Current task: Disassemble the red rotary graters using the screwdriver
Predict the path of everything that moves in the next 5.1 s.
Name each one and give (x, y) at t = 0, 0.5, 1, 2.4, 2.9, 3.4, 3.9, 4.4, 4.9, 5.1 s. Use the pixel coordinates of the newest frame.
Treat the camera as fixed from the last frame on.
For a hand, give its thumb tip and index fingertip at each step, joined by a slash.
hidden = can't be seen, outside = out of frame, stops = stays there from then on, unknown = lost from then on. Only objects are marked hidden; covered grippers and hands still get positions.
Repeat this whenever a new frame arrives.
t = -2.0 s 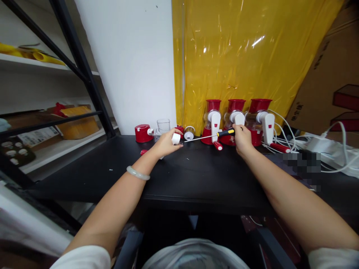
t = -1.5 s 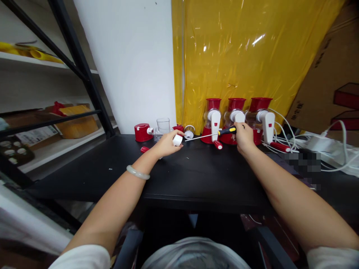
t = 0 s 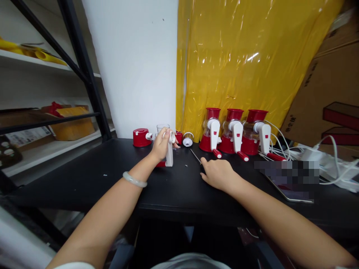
white crank handle with red grip: (169, 151) (160, 146) (150, 144) (147, 145) (147, 145) (159, 144) (168, 144) stops
clear plastic grater housing: (162, 129) (162, 129) (163, 142) (157, 137) (157, 136) (159, 126) stops
left hand: (170, 128)/(173, 135) (150, 118)/(158, 126) (139, 124)/(146, 126) (140, 127)/(146, 128) (140, 127)/(147, 129) (152, 122)/(157, 128) (166, 133)/(170, 136) stops
right hand: (203, 171)/(204, 164) (181, 145)/(184, 144) (154, 128)/(166, 122) (158, 128)/(155, 124) (159, 127)/(156, 124) (163, 131)/(165, 138) (167, 138)/(172, 146) (168, 138)/(174, 147) (170, 138)/(173, 148) (171, 138)/(174, 147)

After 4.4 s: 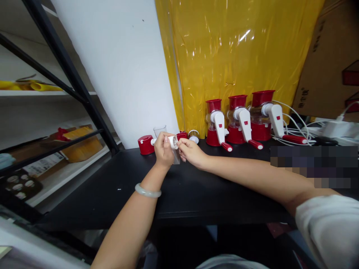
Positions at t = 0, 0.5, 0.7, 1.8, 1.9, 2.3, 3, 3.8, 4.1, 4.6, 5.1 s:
white crank handle with red grip: (173, 146) (172, 146) (173, 145) (172, 144) (172, 144) (172, 144) (168, 146) (169, 146) (174, 139) (177, 139) (177, 139)
white crank cover plate: hidden hidden hidden hidden hidden hidden (177, 145) (173, 141) (177, 134) stops
left hand: (167, 136)/(174, 139) (168, 139)/(175, 140) (168, 138)/(176, 140) (165, 139)/(174, 139) (164, 139)/(173, 139) (164, 138)/(174, 138) (157, 135)/(168, 136) unknown
right hand: (173, 141)/(180, 149) (174, 142)/(180, 150) (176, 141)/(181, 150) (174, 140)/(177, 152) (174, 140)/(177, 151) (176, 140)/(179, 153) (176, 139)/(179, 151) (171, 155)/(173, 149) (174, 147)/(177, 141) (178, 141)/(180, 140) (179, 140)/(180, 140)

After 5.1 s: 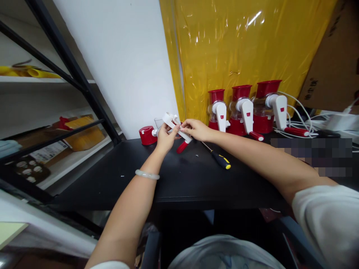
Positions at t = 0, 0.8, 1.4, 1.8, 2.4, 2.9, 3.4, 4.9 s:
white crank handle with red grip: (178, 129) (178, 130) (178, 130) (177, 131) (176, 135) (177, 140) (178, 147) (183, 142)
white crank cover plate: (179, 125) (180, 124) (182, 119) (183, 119) (183, 124) (188, 143) (187, 150) (188, 148)
left hand: (180, 124)/(175, 121) (180, 125)/(175, 121) (181, 125)/(175, 123) (179, 125)/(175, 123) (169, 118)/(180, 127) (170, 121)/(182, 130) (176, 123)/(183, 140) (189, 137)/(187, 140)
right hand: (179, 130)/(181, 130) (180, 130)/(181, 130) (183, 124)/(183, 125) (184, 124)/(184, 125) (185, 123)/(188, 130) (180, 131)/(180, 132) (180, 138)/(182, 139) (190, 135)/(188, 136)

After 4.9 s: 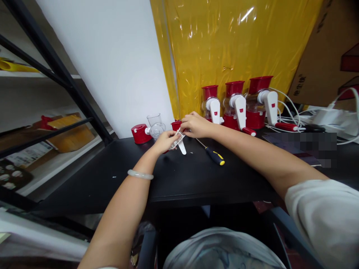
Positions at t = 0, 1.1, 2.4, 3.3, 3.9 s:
white crank handle with red grip: (177, 140) (179, 136) (186, 150) (187, 150) (184, 148)
white crank cover plate: (182, 146) (179, 149) (184, 154) stops
left hand: (183, 135)/(181, 138) (180, 140)/(180, 139) (185, 150)/(187, 142) (185, 152)/(186, 141) (184, 149)/(188, 139)
right hand: (184, 133)/(182, 134) (188, 131)/(183, 127) (191, 148)/(189, 149) (190, 151)/(197, 148) (195, 150)/(188, 140)

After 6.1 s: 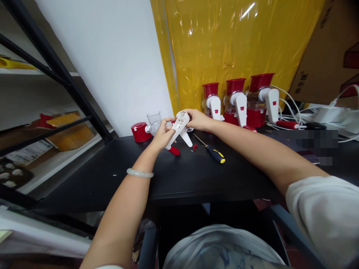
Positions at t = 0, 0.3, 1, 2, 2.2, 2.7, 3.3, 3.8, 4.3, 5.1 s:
white crank handle with red grip: (176, 130) (174, 129) (167, 127) (170, 131) (171, 131) (171, 131) (172, 131) (172, 131) (157, 134) (146, 150)
white crank cover plate: (186, 137) (188, 130) (176, 134) (174, 133) (174, 133) (174, 134) (175, 135) (175, 137) hidden hidden
right hand: (183, 128)/(177, 119) (184, 122)/(180, 114) (174, 124)/(180, 118) (176, 125)/(176, 121) (176, 123)/(178, 124) (176, 124)/(178, 125) (176, 124)/(178, 126) (176, 125)/(179, 126) (177, 119)/(181, 119) (180, 121)/(184, 125)

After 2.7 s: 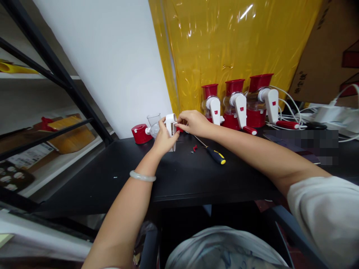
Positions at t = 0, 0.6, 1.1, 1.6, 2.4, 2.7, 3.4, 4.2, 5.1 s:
white crank handle with red grip: (171, 132) (172, 133) (172, 133) (157, 136) (146, 152) (146, 152) (146, 155) (142, 153) (142, 153)
clear plastic grater housing: (155, 126) (155, 126) (155, 126) (155, 126) (155, 126) (155, 126) (155, 126) (168, 125) (198, 134)
left hand: (178, 132)/(168, 118) (178, 133)/(170, 119) (180, 132)/(173, 119) (161, 138)/(164, 131) (149, 154)/(148, 151) (149, 154)/(149, 151) (153, 153)/(149, 150) (168, 127)/(147, 116) (184, 131)/(161, 120)
right hand: (176, 125)/(178, 126) (176, 126)/(178, 127) (176, 127)/(179, 127) (177, 120)/(181, 121) (180, 122)/(184, 126) (179, 124)/(184, 127) (196, 147)/(202, 147) (203, 144)/(208, 149) (204, 144)/(209, 148)

